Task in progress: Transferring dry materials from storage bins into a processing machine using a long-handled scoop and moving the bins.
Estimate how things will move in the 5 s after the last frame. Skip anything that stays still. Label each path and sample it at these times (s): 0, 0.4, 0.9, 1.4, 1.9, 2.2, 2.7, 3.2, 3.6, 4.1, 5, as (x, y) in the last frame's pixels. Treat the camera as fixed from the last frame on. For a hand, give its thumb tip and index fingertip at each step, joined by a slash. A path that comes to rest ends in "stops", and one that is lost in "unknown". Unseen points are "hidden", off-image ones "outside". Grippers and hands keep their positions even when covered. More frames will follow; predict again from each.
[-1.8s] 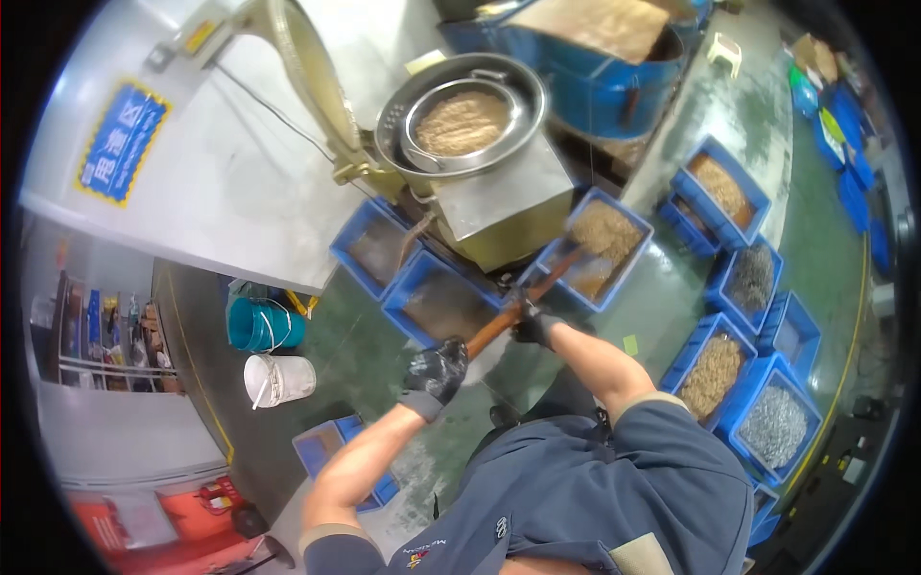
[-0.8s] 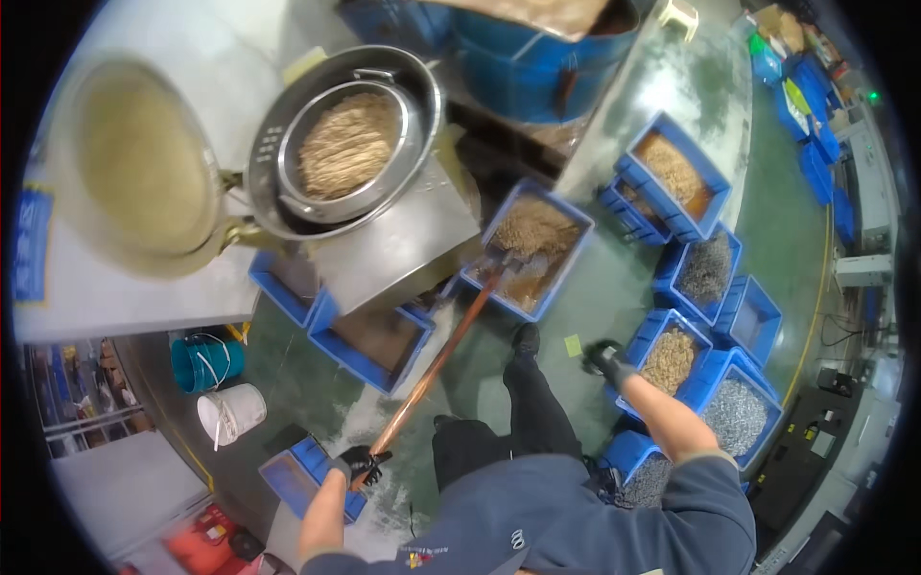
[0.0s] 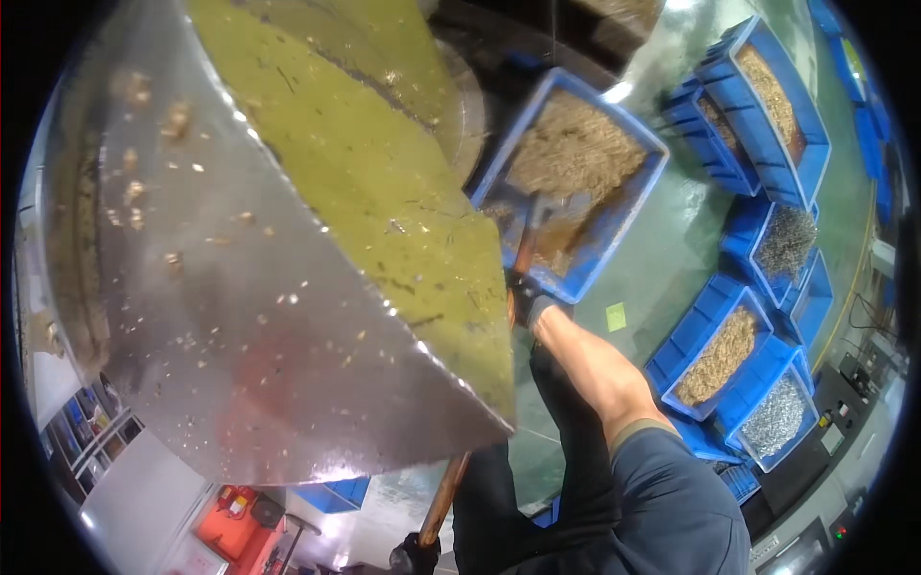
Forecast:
long wooden-handled shovel: (511, 313) (498, 405) (498, 374) (488, 445) outside outside outside outside (249, 546) outside hidden
left hand: (428, 539)/(427, 547) (435, 537)/(441, 544) (419, 543)/(430, 542) outside/(373, 573) outside outside outside outside outside outside unknown
right hand: (504, 270)/(500, 275) (521, 264)/(518, 271) (510, 309)/(508, 305) (508, 361)/(507, 363) (488, 435)/(469, 448) (463, 459)/(458, 482) (188, 523)/(206, 545) unknown

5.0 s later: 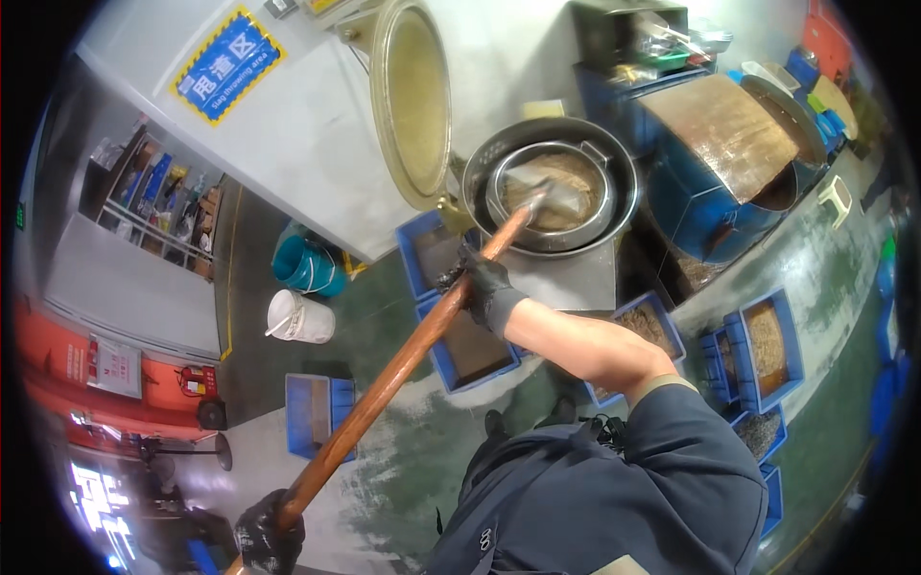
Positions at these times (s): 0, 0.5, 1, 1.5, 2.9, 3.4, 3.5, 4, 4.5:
long wooden-handled shovel: (432, 328) (425, 325) (412, 308) (433, 316) (491, 393) (514, 408) (517, 414) (543, 421) (543, 423)
left hand: (308, 498)/(298, 492) (297, 505)/(288, 486) (244, 488)/(228, 456) (275, 490)/(265, 478) (435, 404)/(448, 385) (402, 459)/(406, 426) (399, 462)/(407, 431) (423, 480)/(423, 456) (426, 479)/(428, 468)
right hand: (471, 240)/(467, 258) (455, 241)/(451, 253) (454, 227)/(445, 240) (458, 238)/(453, 251) (526, 371)/(520, 374) (546, 382)/(544, 386) (553, 386)/(548, 390) (581, 386)/(574, 390) (570, 403)/(566, 403)

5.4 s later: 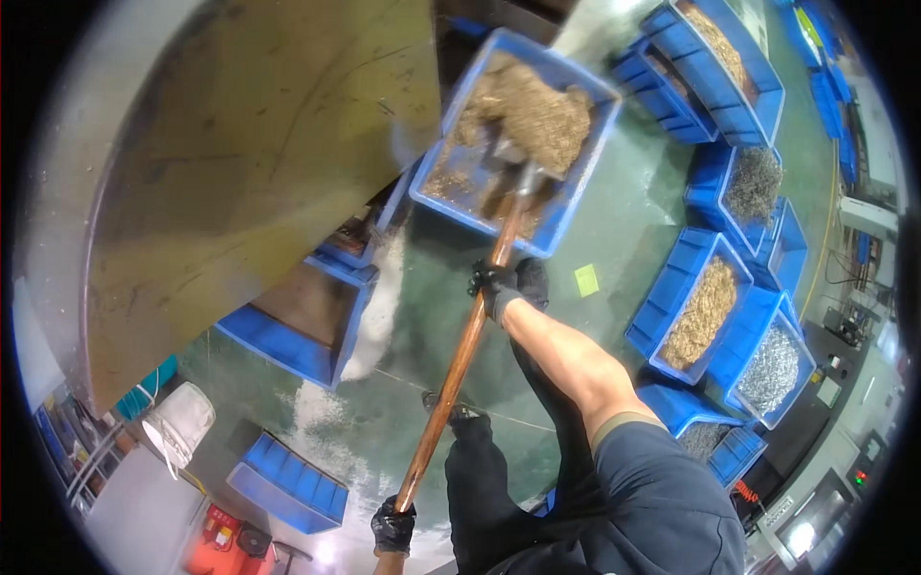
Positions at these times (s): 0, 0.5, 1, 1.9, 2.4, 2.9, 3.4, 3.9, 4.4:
long wooden-handled shovel: (475, 325) (468, 366) (455, 399) (487, 320) (485, 356) (490, 487) outside hidden hidden
left hand: (409, 503)/(406, 501) (405, 542)/(401, 542) (387, 572)/(388, 574) (427, 521)/(417, 516) (424, 555)/(419, 549) outside unknown
right hand: (479, 261)/(478, 261) (472, 306)/(470, 301) (462, 324)/(461, 325) (488, 252)/(481, 260) (482, 289)/(481, 290) (492, 382)/(496, 377) (503, 455)/(487, 476) unknown

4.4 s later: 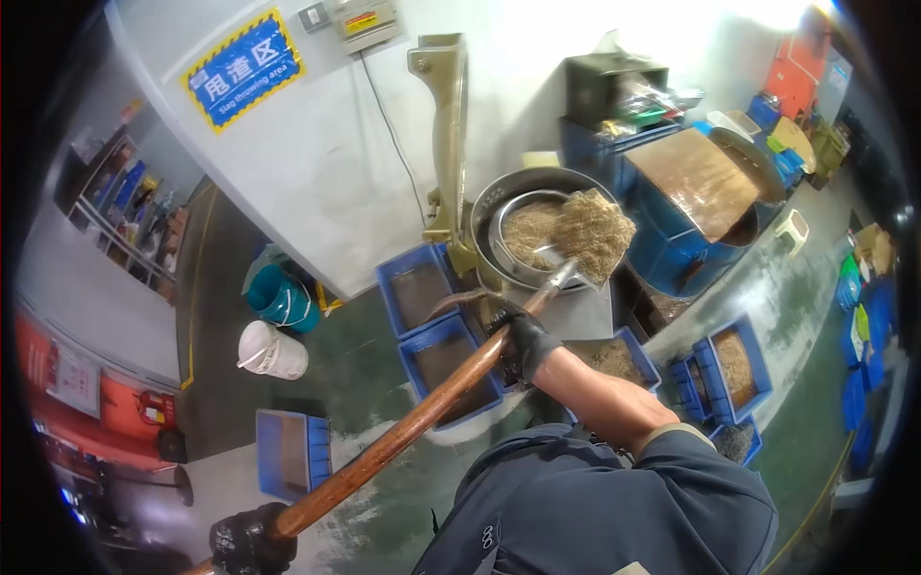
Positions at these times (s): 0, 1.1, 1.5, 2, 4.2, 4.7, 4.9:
long wooden-handled shovel: (468, 374) (455, 230) (462, 250) (450, 335) (455, 357) (456, 365) (449, 365)
left hand: (283, 514)/(279, 488) (110, 200)/(162, 130) (135, 340)/(137, 309) (326, 491)/(316, 489) (311, 548)/(306, 541) (354, 551)/(344, 546) (326, 569)/(329, 563)
right hand: (500, 303)/(496, 316) (495, 257)/(489, 238) (496, 247)/(487, 245) (490, 293)/(483, 289) (478, 334)/(467, 327) stops

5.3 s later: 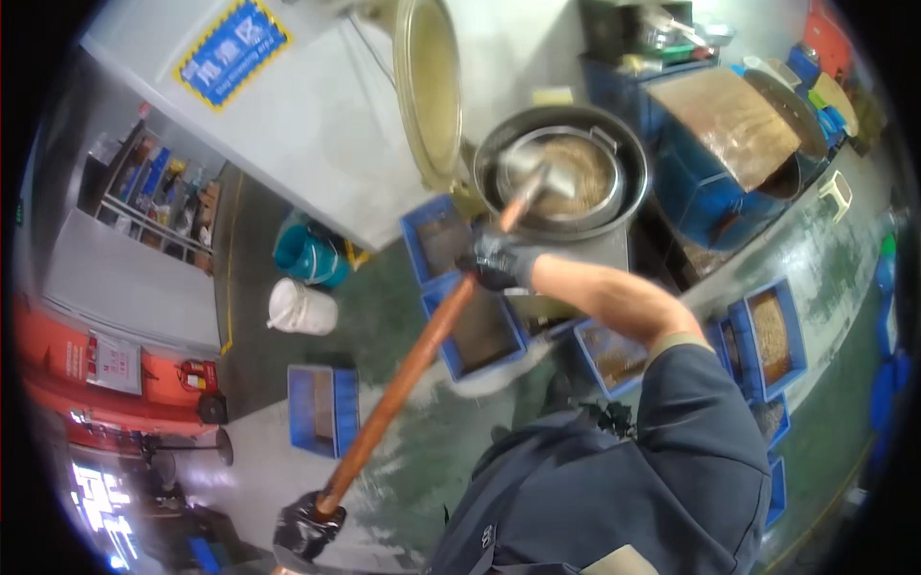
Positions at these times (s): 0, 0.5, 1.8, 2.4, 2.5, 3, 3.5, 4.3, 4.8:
long wooden-handled shovel: (449, 312) (500, 389) (505, 365) (545, 374) (551, 370) (537, 376) (568, 368) (563, 378) (562, 393)
left hand: (343, 511)/(332, 500) (359, 464)/(354, 446) (430, 386)/(439, 357) (465, 430)/(458, 413) (477, 420)/(471, 406) (431, 443)/(439, 428) (424, 443)/(432, 438) (457, 442)/(454, 439) (450, 458)/(452, 455)
right hand: (486, 272)/(473, 264) (594, 331)/(586, 319) (527, 358)/(528, 350) (548, 366)/(552, 355) (556, 361)/(558, 351) (559, 379)/(562, 375) (579, 363)/(563, 369) (583, 358)/(583, 353) (585, 366)/(583, 367)

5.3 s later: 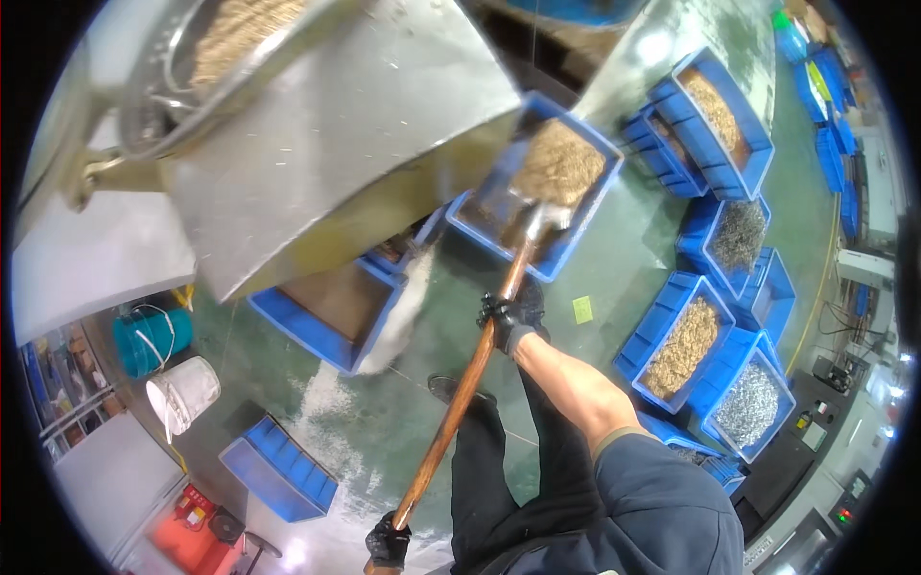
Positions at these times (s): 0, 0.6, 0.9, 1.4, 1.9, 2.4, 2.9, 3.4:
long wooden-handled shovel: (478, 359) (452, 506) (441, 540) outside (106, 516) (264, 392) (259, 451) (255, 466)
left hand: (395, 524)/(396, 516) outside outside outside outside outside outside outside
right hand: (486, 298)/(484, 298) (494, 378)/(495, 383) (514, 351)/(515, 374) (291, 307)/(298, 354) (43, 257)/(49, 273) (213, 222)/(219, 230) (204, 314)/(213, 325) (197, 373)/(207, 386)

